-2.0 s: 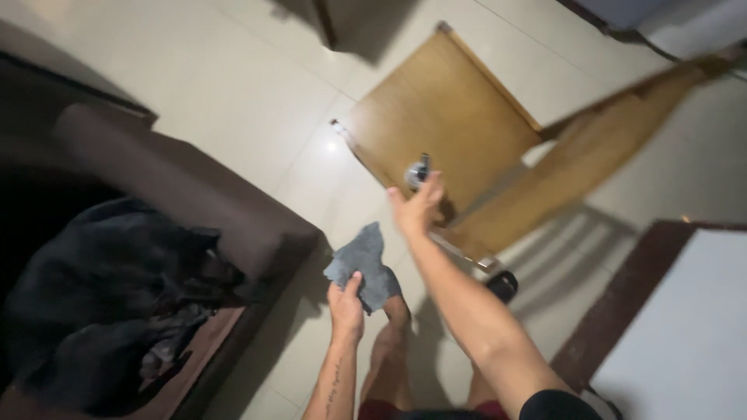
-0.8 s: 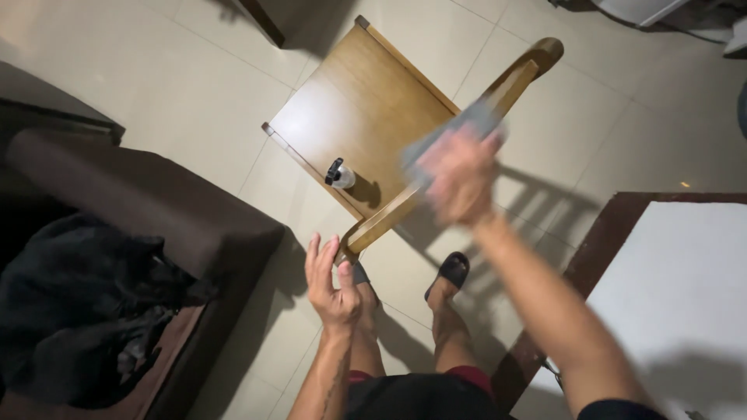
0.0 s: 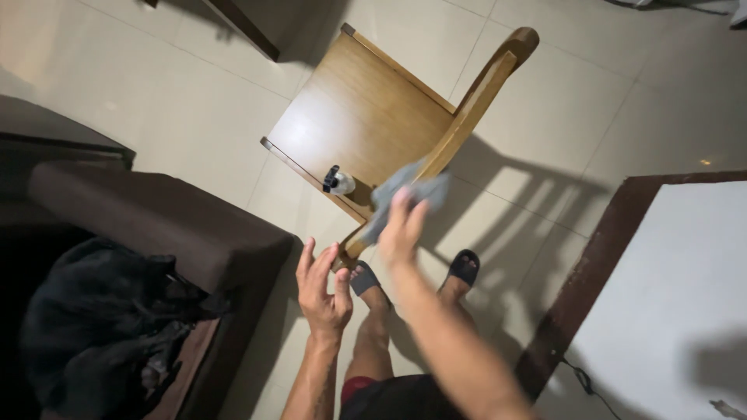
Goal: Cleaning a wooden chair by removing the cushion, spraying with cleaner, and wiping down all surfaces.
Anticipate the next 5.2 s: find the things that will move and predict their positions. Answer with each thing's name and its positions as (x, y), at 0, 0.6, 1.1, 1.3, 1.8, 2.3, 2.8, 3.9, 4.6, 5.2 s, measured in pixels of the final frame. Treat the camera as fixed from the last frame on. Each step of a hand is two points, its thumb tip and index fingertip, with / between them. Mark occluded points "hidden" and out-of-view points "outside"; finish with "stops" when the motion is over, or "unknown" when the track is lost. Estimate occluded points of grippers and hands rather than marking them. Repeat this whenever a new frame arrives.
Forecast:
gray cleaning cloth: (406, 196) (393, 179) (328, 245) (325, 285) (335, 259) (356, 253) (367, 230) (353, 246) (580, 89) (504, 13)
left hand: (344, 266)/(335, 248) (327, 277)/(313, 252) (307, 306)/(274, 282) (312, 293)/(269, 265) (353, 273)/(324, 270) (358, 238)/(337, 234) (365, 224)/(353, 218) (360, 242)/(335, 227) (494, 68)/(472, 40) (520, 53)/(508, 42)
right hand: (403, 196)/(418, 196) (394, 205)/(390, 167) (304, 266)/(292, 246) (300, 252)/(286, 239) (349, 231)/(332, 218) (345, 247)/(338, 221) (345, 240)/(344, 214) (401, 212)/(373, 196) (600, 94)/(592, 84) outside/(505, 2)

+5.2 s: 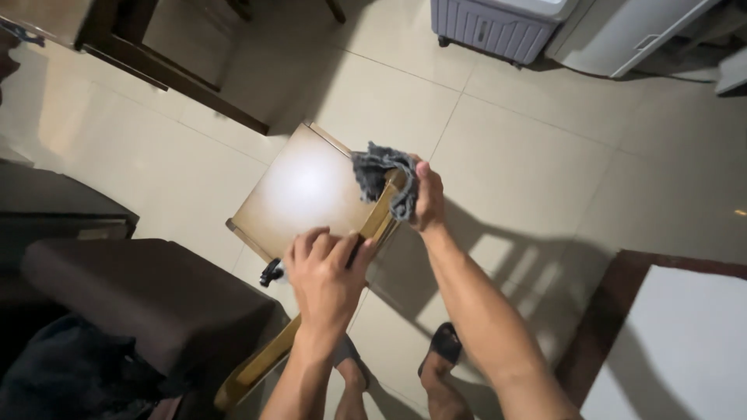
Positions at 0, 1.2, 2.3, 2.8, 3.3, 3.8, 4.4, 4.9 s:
gray cleaning cloth: (385, 178) (423, 218) (372, 248) (302, 301) (373, 199) (291, 292) (259, 325) (301, 350)
left hand: (370, 243)/(356, 234) (365, 230)/(345, 220) (360, 235)/(343, 228) (263, 336)/(246, 312) (218, 350)/(223, 342) (219, 348)/(226, 346) (203, 353)/(208, 334) (184, 356)/(200, 332)
right hand: (421, 166)/(392, 163) (423, 227)/(406, 212) (356, 253)/(343, 242) (283, 320)/(315, 306) (381, 183)/(404, 178) (281, 306)/(301, 303) (241, 352)/(275, 315) (294, 362)/(311, 348)

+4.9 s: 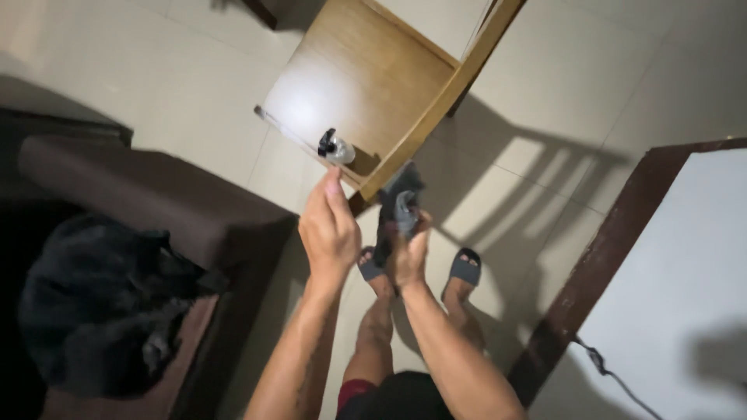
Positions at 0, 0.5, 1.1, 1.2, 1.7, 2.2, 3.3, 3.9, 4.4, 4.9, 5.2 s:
gray cleaning cloth: (399, 208) (374, 219) (399, 253) (427, 223) (407, 183) (449, 105) (418, 132) (467, 108) (406, 191) (403, 175) (463, 91)
left hand: (334, 178)/(336, 164) (326, 185)/(330, 171) (330, 189)/(333, 174) (331, 191)/(334, 174) (368, 224)/(350, 200) (382, 205)/(364, 189) (384, 198)/(368, 183) (386, 203)/(368, 188) (389, 206)/(371, 190) (388, 213)/(369, 197) (386, 218)/(365, 199)
right hand: (397, 217)/(407, 208) (366, 245)/(364, 208) (402, 258)/(394, 247) (420, 238)/(412, 230) (384, 215)/(377, 206) (449, 114)/(441, 104) (423, 142)/(420, 138) (456, 115)/(454, 106) (405, 192)/(397, 188) (415, 181)/(400, 169) (439, 110)/(437, 97)

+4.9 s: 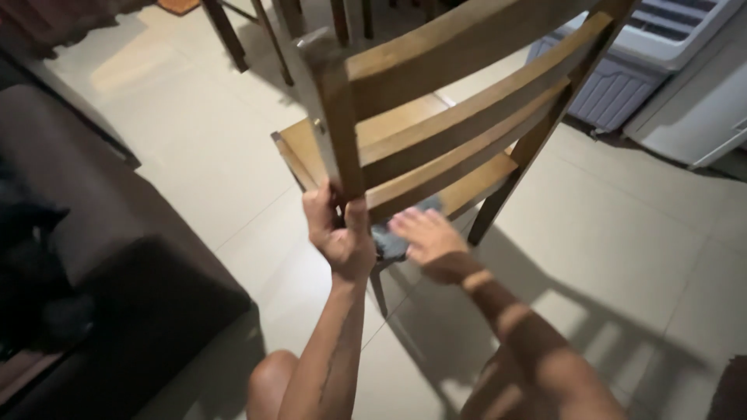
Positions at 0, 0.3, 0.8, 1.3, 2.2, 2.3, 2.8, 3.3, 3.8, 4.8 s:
gray cleaning cloth: (397, 236) (503, 170) (386, 267) (393, 269) (492, 189) (501, 187) (504, 176) (475, 228) (587, 173) (590, 110)
left hand: (361, 202)/(342, 179) (355, 211)/(335, 186) (359, 214)/(342, 187) (358, 208)/(334, 179) (356, 220)/(343, 195) (354, 225)/(343, 203) (356, 226)/(341, 199) (361, 224)/(339, 192) (576, 193)/(573, 183) (553, 152)/(558, 111)
right hand: (409, 254)/(397, 226) (468, 184)/(469, 171) (396, 280)/(374, 274) (362, 287)/(369, 269) (482, 190)/(497, 169) (467, 199)/(468, 189) (467, 180)/(466, 176) (499, 231)/(482, 224) (634, 188)/(590, 159) (566, 119)/(585, 108)

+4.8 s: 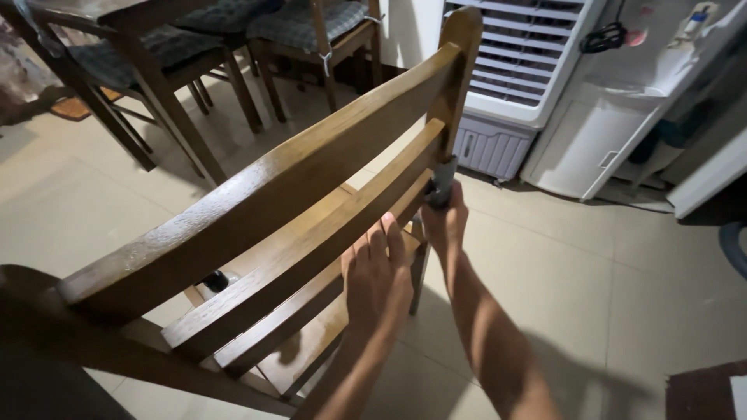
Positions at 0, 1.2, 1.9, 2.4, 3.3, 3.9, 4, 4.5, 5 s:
gray cleaning cloth: (441, 184) (440, 169) (446, 190) (450, 102) (311, 259) outside outside outside (22, 330)
left hand: (393, 248)/(383, 212) (409, 262)/(381, 218) (411, 269)/(382, 224) (405, 266)/(382, 225) (360, 279)/(360, 253) outside outside outside (7, 330)/(35, 313)
right hand: (423, 196)/(437, 182) (435, 171)/(439, 148) (435, 193)/(432, 182) (426, 116)/(442, 90) (300, 270)/(299, 220) outside outside outside (87, 347)/(157, 308)

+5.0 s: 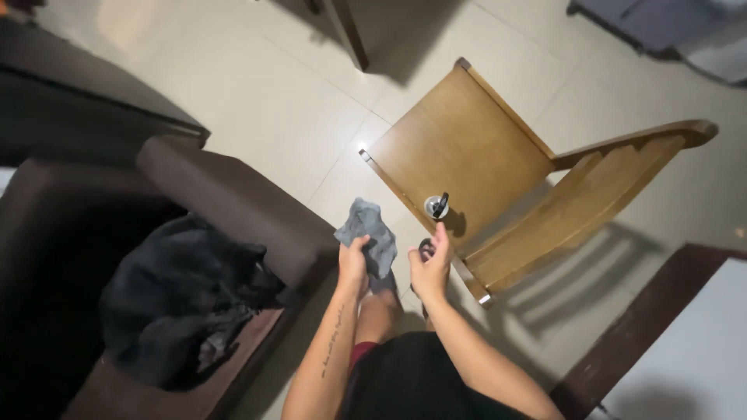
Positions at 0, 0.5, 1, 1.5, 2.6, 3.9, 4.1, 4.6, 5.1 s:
gray cleaning cloth: (368, 233) (386, 146) (450, 158) (437, 126) (447, 88) (508, 75) (539, 92) (488, 145) (390, 128)
small spray bottle with black trigger: (437, 207) (432, 187) (464, 164) (437, 164) (440, 169) (448, 172) (460, 180) (431, 194) (421, 213)
left hand: (366, 236)/(362, 219) (391, 168)/(381, 146) (441, 185)/(458, 167) (427, 149)/(443, 133) (443, 119)/(459, 99) (518, 103)/(529, 73) (530, 124)/(554, 104) (473, 179)/(498, 158) (401, 150)/(397, 123)
right hand: (411, 247)/(439, 223) (421, 189)/(450, 188) (453, 165)/(474, 169) (438, 163)/(457, 157) (446, 167)/(457, 159) (449, 173)/(467, 167) (465, 179)/(480, 175) (432, 196)/(446, 188) (424, 212)/(434, 202)

